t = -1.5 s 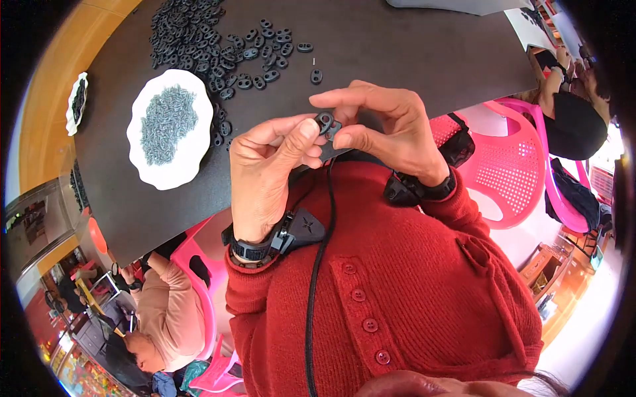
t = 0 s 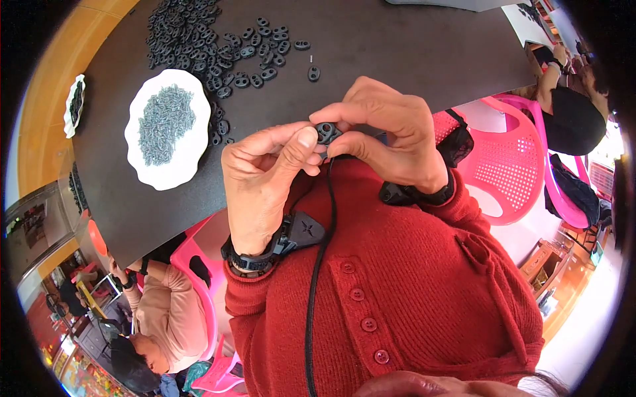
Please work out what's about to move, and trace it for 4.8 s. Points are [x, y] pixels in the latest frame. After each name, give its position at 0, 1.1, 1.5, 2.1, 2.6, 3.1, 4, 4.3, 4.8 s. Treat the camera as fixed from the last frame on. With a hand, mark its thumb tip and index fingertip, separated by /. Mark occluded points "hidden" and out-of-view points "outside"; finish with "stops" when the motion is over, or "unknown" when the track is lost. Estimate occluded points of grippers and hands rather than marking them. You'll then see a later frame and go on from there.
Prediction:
black oval cord lock: [326, 132] [325, 124] [316, 105] [324, 88] hidden hidden hidden hidden hidden
left hand: [305, 145]/[311, 135] [309, 133]/[313, 125] [297, 121]/[301, 111] [296, 107]/[303, 101] [204, 143]/[217, 126] [208, 160]/[217, 145] [208, 180]/[220, 168] [208, 179]/[221, 168] [217, 168]/[229, 154]
right hand: [324, 168]/[315, 129] [316, 150]/[317, 117] [323, 154]/[319, 93] [330, 120]/[330, 86] unknown

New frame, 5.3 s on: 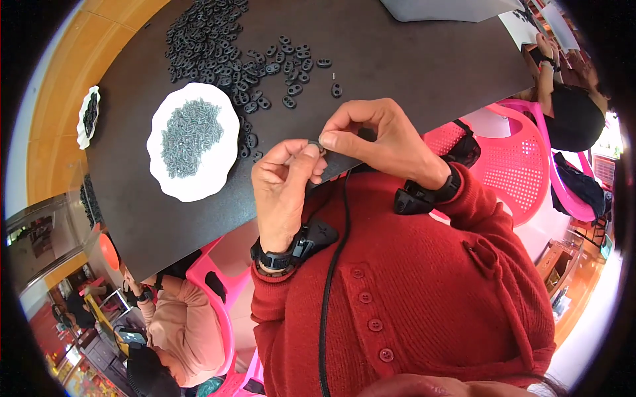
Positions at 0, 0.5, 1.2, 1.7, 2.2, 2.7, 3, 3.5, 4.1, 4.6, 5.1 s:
black cord lock plunger: [319, 145] [354, 130] [436, 87] [444, 85] [412, 90] [367, 120] [359, 125] stops
small metal spring: [333, 75] [333, 75] hidden hidden [320, 104] [331, 134] [331, 136] [332, 136] [334, 134] stops
left hand: [304, 156]/[314, 158] [347, 145]/[350, 151] [371, 75]/[352, 77] [357, 66]/[349, 68] [355, 101]/[351, 93] [353, 136]/[341, 117] [354, 138]/[343, 119] [350, 138]/[343, 120] [346, 132]/[344, 122] [341, 135]/[345, 133] [339, 133]/[345, 133]
right hand: [324, 152]/[327, 153] [361, 141]/[360, 139] [441, 97]/[436, 97] [449, 96]/[443, 96] [418, 101]/[412, 101] [373, 128]/[372, 129] [366, 134]/[366, 135] [367, 133]/[365, 131] stops

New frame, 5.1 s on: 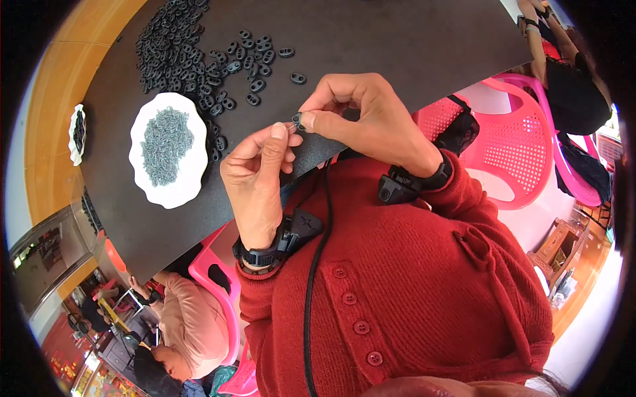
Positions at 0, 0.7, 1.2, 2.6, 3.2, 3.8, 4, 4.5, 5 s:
black cord lock plunger: [298, 121] [300, 129] [343, 93] [318, 106] [308, 116] [316, 132] [320, 136] [317, 140] [319, 145]
small metal spring: [293, 125] [317, 109] [334, 98] [311, 112] hidden hidden hidden hidden hidden
black two-hole cord lock housing: [253, 99] [253, 99] [253, 99] [293, 124] [299, 127] [307, 133] [311, 136] [311, 133] [317, 134]
left hand: [275, 139]/[287, 135] [295, 147]/[297, 145] [264, 125]/[255, 110] [308, 139]/[285, 112] [306, 145]/[285, 119] [301, 156]/[287, 135] [301, 160]/[291, 138] stops
right hand: [305, 129]/[306, 130] [308, 139]/[307, 138] [348, 103]/[345, 104] [326, 115]/[325, 115] [314, 124]/[310, 120] [319, 148]/[292, 119] [322, 156]/[292, 131] [321, 159]/[295, 132] [318, 173]/[297, 136]

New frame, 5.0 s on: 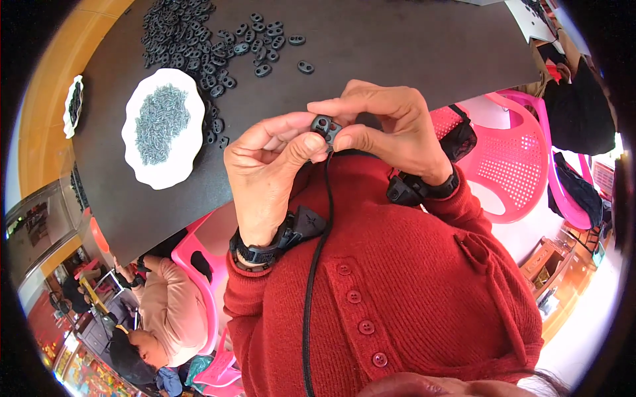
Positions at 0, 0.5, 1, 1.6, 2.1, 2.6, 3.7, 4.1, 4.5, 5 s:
black two-hole cord lock housing: [322, 125] [321, 131] [321, 135] [328, 136] [336, 139] [332, 133] [312, 105] hidden hidden hidden
left hand: [311, 147]/[306, 126] [300, 148]/[298, 128] [302, 150]/[297, 132] [308, 151]/[278, 136] [313, 152]/[285, 136] [307, 146]/[288, 127] [288, 131]/[275, 103] [248, 166]/[253, 153] [213, 177]/[220, 167] [183, 191]/[193, 182]
right hand: [329, 162]/[310, 119] [329, 171]/[312, 120] [330, 179]/[297, 128] [333, 174]/[309, 133] [333, 164]/[323, 144] [330, 170]/[315, 129] [320, 138]/[303, 93] unknown

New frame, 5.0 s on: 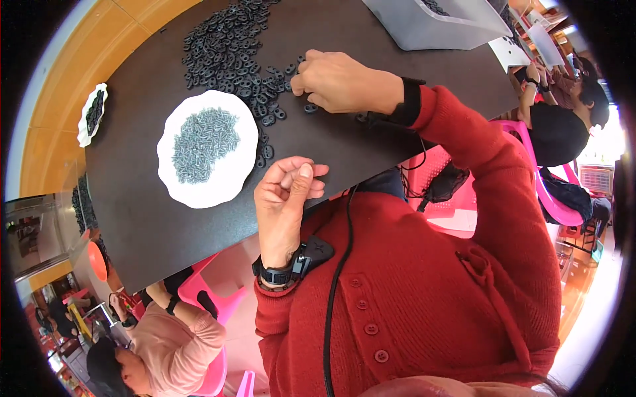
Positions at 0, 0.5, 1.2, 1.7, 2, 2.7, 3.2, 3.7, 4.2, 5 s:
black cord lock plunger: hidden hidden hidden hidden hidden [365, 143] [377, 126] [369, 119] [362, 123] [367, 117]
left hand: [304, 176]/[309, 171] [335, 168]/[339, 166] [337, 174]/[339, 171] [334, 178]/[336, 172] [334, 177]/[336, 173] [359, 160]/[355, 159] [372, 143]/[366, 133] [363, 135]/[362, 126] [355, 132]/[356, 126] [231, 159]/[224, 164]
right hand: [311, 105]/[305, 102] [352, 82]/[349, 78] [324, 95]/[326, 87] [333, 89]/[328, 84] [331, 95]/[330, 86] [373, 152]/[365, 147] [388, 130]/[380, 127] [375, 130]/[375, 131] [366, 129]/[369, 133] [377, 124]/[380, 128]

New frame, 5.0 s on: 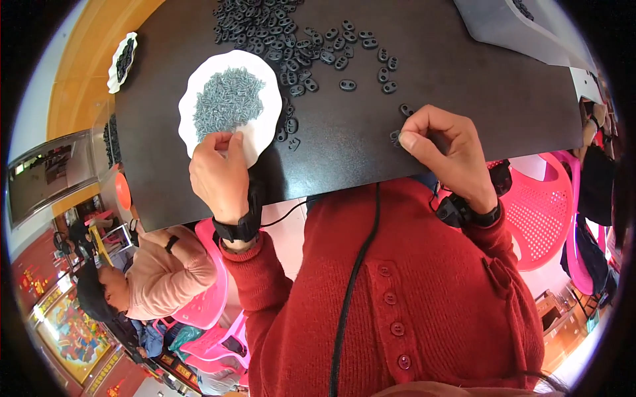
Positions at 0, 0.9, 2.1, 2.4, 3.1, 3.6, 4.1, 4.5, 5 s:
black cord lock plunger: [396, 137] [419, 134] [432, 159] [438, 150] [490, 138] [502, 142] [498, 141] [493, 153] [486, 160]
small metal spring: hidden [403, 138] [426, 161] [431, 155] [482, 138] [497, 142] [493, 143] [487, 155] hidden
black two-hole cord lock housing: [390, 87] [390, 87] [390, 87] [390, 87] [390, 87] [394, 82] [400, 120] [403, 127] [405, 133]
left hand: [233, 148]/[227, 151] [394, 147]/[392, 132] [422, 167]/[414, 149] [396, 157]/[405, 161] [422, 120]/[410, 105] [443, 106]/[439, 94] [466, 148]/[467, 139] [463, 161]/[465, 151] [465, 168]/[464, 156]
right hand: [405, 150]/[408, 155] [424, 144]/[424, 145] [436, 168]/[435, 168] [442, 160]/[441, 162] [491, 147]/[487, 150] [504, 152]/[500, 155] [502, 152]/[499, 157] [496, 164]/[493, 167] [489, 173]/[485, 173]

